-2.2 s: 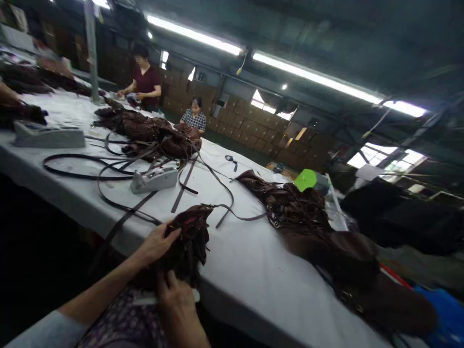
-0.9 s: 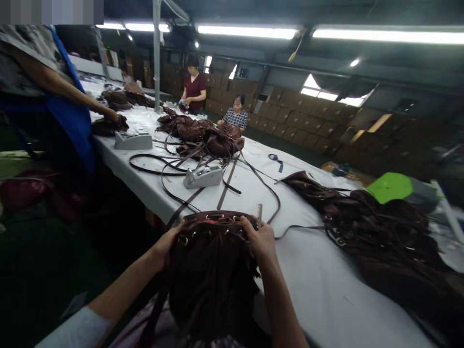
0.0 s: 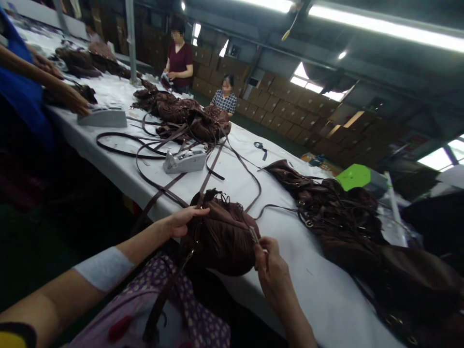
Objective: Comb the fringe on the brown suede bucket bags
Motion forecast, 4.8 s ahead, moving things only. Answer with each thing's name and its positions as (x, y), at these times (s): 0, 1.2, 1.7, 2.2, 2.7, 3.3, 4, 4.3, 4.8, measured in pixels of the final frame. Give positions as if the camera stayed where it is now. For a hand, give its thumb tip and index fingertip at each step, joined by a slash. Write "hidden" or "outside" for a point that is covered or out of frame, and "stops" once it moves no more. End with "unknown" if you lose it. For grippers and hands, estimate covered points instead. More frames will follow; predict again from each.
brown suede fringed bucket bag: (221, 235) (219, 233) (223, 241) (225, 241) (228, 244) (227, 253) (229, 248) (217, 238) (224, 241)
white plastic comb: (256, 242) (300, 276) (235, 247) (291, 286) (264, 244) (246, 255) (247, 254) (310, 304) (246, 258)
left hand: (210, 209)/(215, 212) (208, 207)/(215, 208) (214, 224)/(217, 221) (216, 228)/(218, 223) (221, 234)/(219, 226) (222, 228)/(223, 223) (236, 220)/(238, 221) (215, 207)/(219, 208) (231, 213)/(234, 214)
right hand: (260, 243)/(257, 239) (301, 283)/(291, 269) (241, 258)/(237, 240) (295, 274)/(294, 264) (273, 263)/(270, 241) (244, 261)/(239, 255) (242, 257)/(237, 255) (302, 292)/(291, 292) (239, 260)/(236, 258)

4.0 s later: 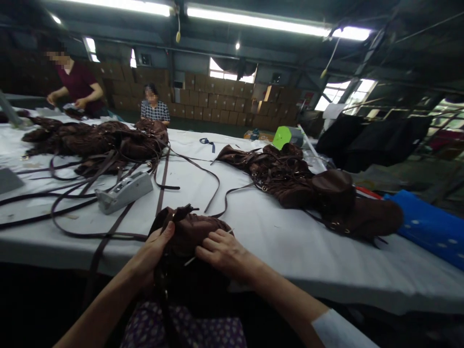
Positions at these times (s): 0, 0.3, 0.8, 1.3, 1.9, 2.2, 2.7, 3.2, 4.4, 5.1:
brown suede fringed bucket bag: (187, 253) (175, 251) (182, 250) (182, 247) (181, 252) (180, 251) (176, 250) (176, 252) (171, 256) (168, 249)
white plastic comb: (207, 248) (278, 252) (211, 251) (249, 273) (238, 262) (247, 262) (214, 255) (222, 249) (270, 241) (251, 262)
left hand: (181, 224)/(190, 223) (159, 222)/(169, 220) (176, 220)/(185, 218) (164, 223)/(178, 222) (163, 229)/(175, 226) (162, 230)/(174, 227) (165, 228)/(178, 226) (167, 229)/(179, 228) (150, 231)/(165, 230) (144, 225)/(157, 220)
right hand: (202, 254)/(199, 254) (269, 247)/(263, 252) (205, 257)/(202, 257) (243, 258)/(238, 260) (232, 258)/(230, 264) (240, 264)/(232, 258) (219, 256)/(215, 259) (216, 252)/(227, 243) (277, 243)/(266, 242) (259, 255)/(252, 260)

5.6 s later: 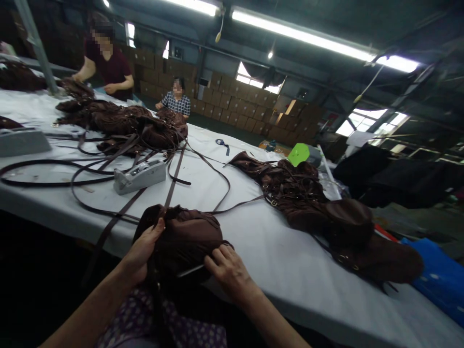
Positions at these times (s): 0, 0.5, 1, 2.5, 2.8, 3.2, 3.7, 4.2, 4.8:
brown suede fringed bucket bag: (181, 246) (179, 237) (175, 236) (172, 233) (171, 233) (169, 233) (172, 237) (171, 242) (170, 236)
white plastic comb: (202, 267) (251, 276) (194, 281) (226, 266) (230, 269) (232, 277) (221, 234) (195, 263) (187, 304)
left hand: (172, 223)/(179, 219) (152, 209)/(163, 209) (160, 213)/(163, 211) (156, 217)/(156, 213) unknown
right hand: (208, 263)/(204, 261) (260, 281)/(252, 277) (207, 276)/(204, 278) (235, 267)/(228, 263) (235, 270)/(231, 259) (233, 278)/(239, 263) (225, 245)/(221, 229) (209, 278)/(194, 258) (197, 319)/(183, 300)

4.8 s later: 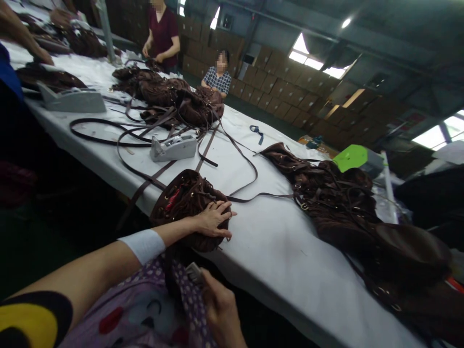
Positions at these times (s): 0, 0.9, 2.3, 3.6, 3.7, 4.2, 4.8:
brown suede fringed bucket bag: (192, 212) (193, 211) (190, 208) (192, 213) (195, 212) (197, 220) (198, 223)
white plastic comb: (199, 278) (186, 275) (207, 233) (206, 236) (205, 224) (189, 272) (212, 271)
left hand: (231, 233)/(236, 214) (228, 205)/(232, 209) (222, 194)/(229, 202) (185, 197)/(186, 191) (182, 197)/(188, 196) (176, 209)/(177, 206) (178, 203)/(176, 197)
right hand: (205, 295)/(196, 273) (199, 289)/(189, 268) (208, 244)/(207, 229) (207, 239)/(208, 229) (207, 228)/(206, 216) (194, 288)/(186, 266) (217, 283)/(217, 266)

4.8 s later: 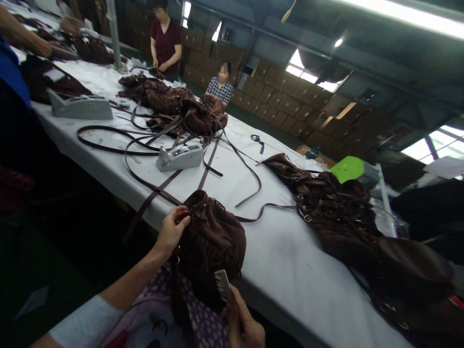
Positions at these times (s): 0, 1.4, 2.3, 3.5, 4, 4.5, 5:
white plastic comb: (225, 291) hidden (208, 235) hidden (212, 232) (208, 286) hidden
left hand: (190, 218)/(188, 211) (190, 260)/(195, 252) (207, 206)/(212, 212) (216, 243)/(222, 219) (211, 212)/(217, 217) (212, 218)/(218, 217) (211, 249)/(219, 218)
right hand: (232, 306)/(229, 286) (201, 277)/(188, 258) (215, 253)/(213, 239) unknown

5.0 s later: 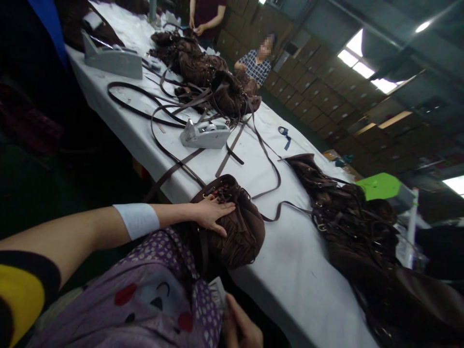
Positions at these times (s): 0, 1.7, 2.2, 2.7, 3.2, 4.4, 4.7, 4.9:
brown suede fringed bucket bag: (229, 222) (222, 240) (211, 252) (206, 254) (208, 270) (212, 309) (217, 311) (216, 305)
white plastic comb: hidden hidden (230, 268) (234, 280) (240, 285) (277, 329) (219, 291) (225, 290)
left hand: (226, 236)/(237, 207) (194, 238)/(207, 211) (208, 225)/(211, 223) (193, 233)/(196, 219) (189, 253)/(202, 236) (228, 252)/(231, 281) (231, 256)/(234, 283) (227, 247)/(234, 272)

